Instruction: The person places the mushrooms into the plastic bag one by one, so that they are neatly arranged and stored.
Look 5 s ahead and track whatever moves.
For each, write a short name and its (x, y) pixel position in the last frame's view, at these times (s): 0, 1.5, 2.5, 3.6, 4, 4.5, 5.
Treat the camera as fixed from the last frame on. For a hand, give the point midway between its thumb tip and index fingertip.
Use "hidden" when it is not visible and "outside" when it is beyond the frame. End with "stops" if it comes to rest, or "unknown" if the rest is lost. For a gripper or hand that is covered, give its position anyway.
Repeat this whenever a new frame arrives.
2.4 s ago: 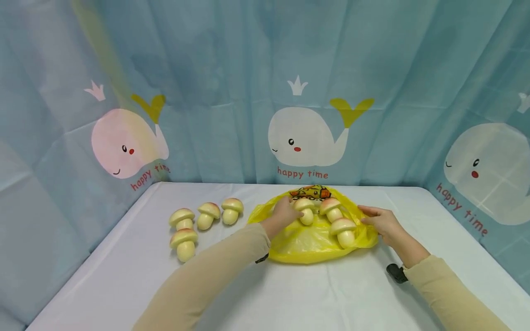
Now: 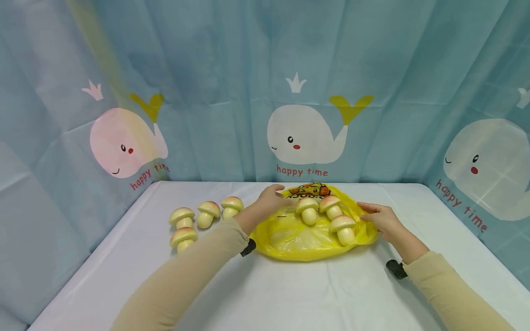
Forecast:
cream mushroom with pink cap: (232, 208) (232, 208) (232, 209) (236, 204) (238, 204) (244, 208) (254, 210)
left hand: (284, 195) (230, 195) (230, 198) (231, 196) (233, 196) (238, 199) (249, 201)

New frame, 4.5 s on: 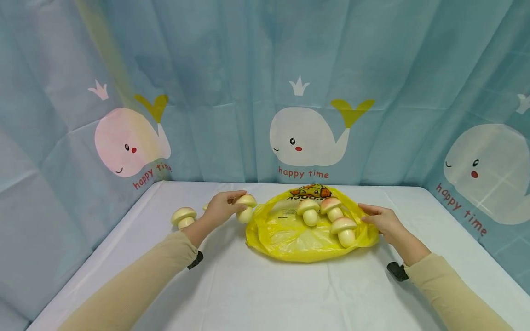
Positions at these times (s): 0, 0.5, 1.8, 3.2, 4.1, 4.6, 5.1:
cream mushroom with pink cap: (246, 208) (256, 210) (298, 228) (320, 235) stops
left hand: (240, 199) (251, 202) (296, 220) (315, 231) (291, 224) (256, 223) (232, 220)

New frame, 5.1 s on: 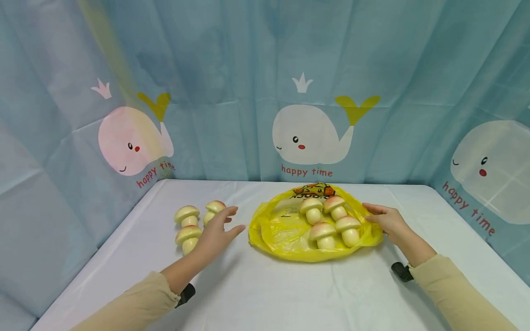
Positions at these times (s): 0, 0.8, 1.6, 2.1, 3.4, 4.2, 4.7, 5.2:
cream mushroom with pink cap: (189, 240) hidden (191, 242) (191, 241) (207, 233) (232, 231) (239, 229) (251, 225)
left hand: (234, 220) (204, 224) (190, 235) (189, 238) (205, 230) (229, 227) (238, 225) (249, 221)

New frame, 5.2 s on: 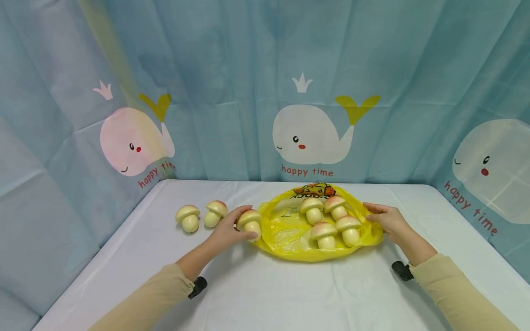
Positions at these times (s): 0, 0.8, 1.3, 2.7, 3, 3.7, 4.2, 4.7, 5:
cream mushroom with pink cap: (251, 225) (262, 218) (273, 216) (291, 216) (291, 217) (290, 212) stops
left hand: (249, 221) (262, 213) (274, 211) (290, 214) (288, 216) (285, 212) (287, 211) (280, 207) (265, 205)

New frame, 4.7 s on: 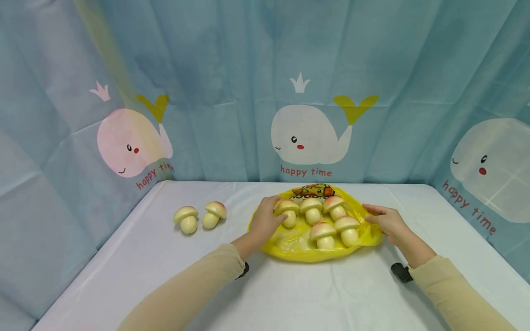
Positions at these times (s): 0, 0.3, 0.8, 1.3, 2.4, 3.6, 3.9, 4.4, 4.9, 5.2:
cream mushroom with pink cap: (214, 214) (214, 214) (214, 214) (214, 214) (214, 214) (217, 216) (219, 216) (232, 216) (249, 218) (261, 216)
left hand: (279, 208) (264, 206) (237, 205) (218, 204) (208, 203) (212, 210) (214, 209) (226, 206) (244, 208) (256, 207)

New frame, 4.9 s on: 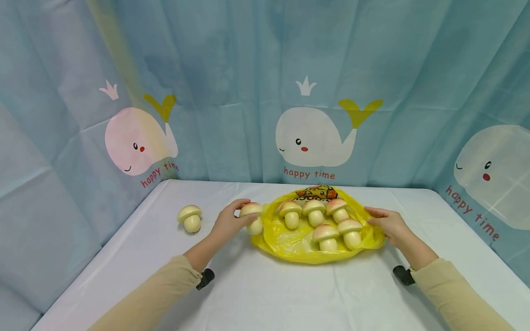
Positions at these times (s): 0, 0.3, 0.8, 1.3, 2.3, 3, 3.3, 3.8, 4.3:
cream mushroom with pink cap: (253, 218) (265, 216) (290, 229) (297, 237) stops
left hand: (248, 208) (260, 207) (287, 221) (295, 230) (296, 231) (263, 222) (245, 220) (224, 216) (203, 212)

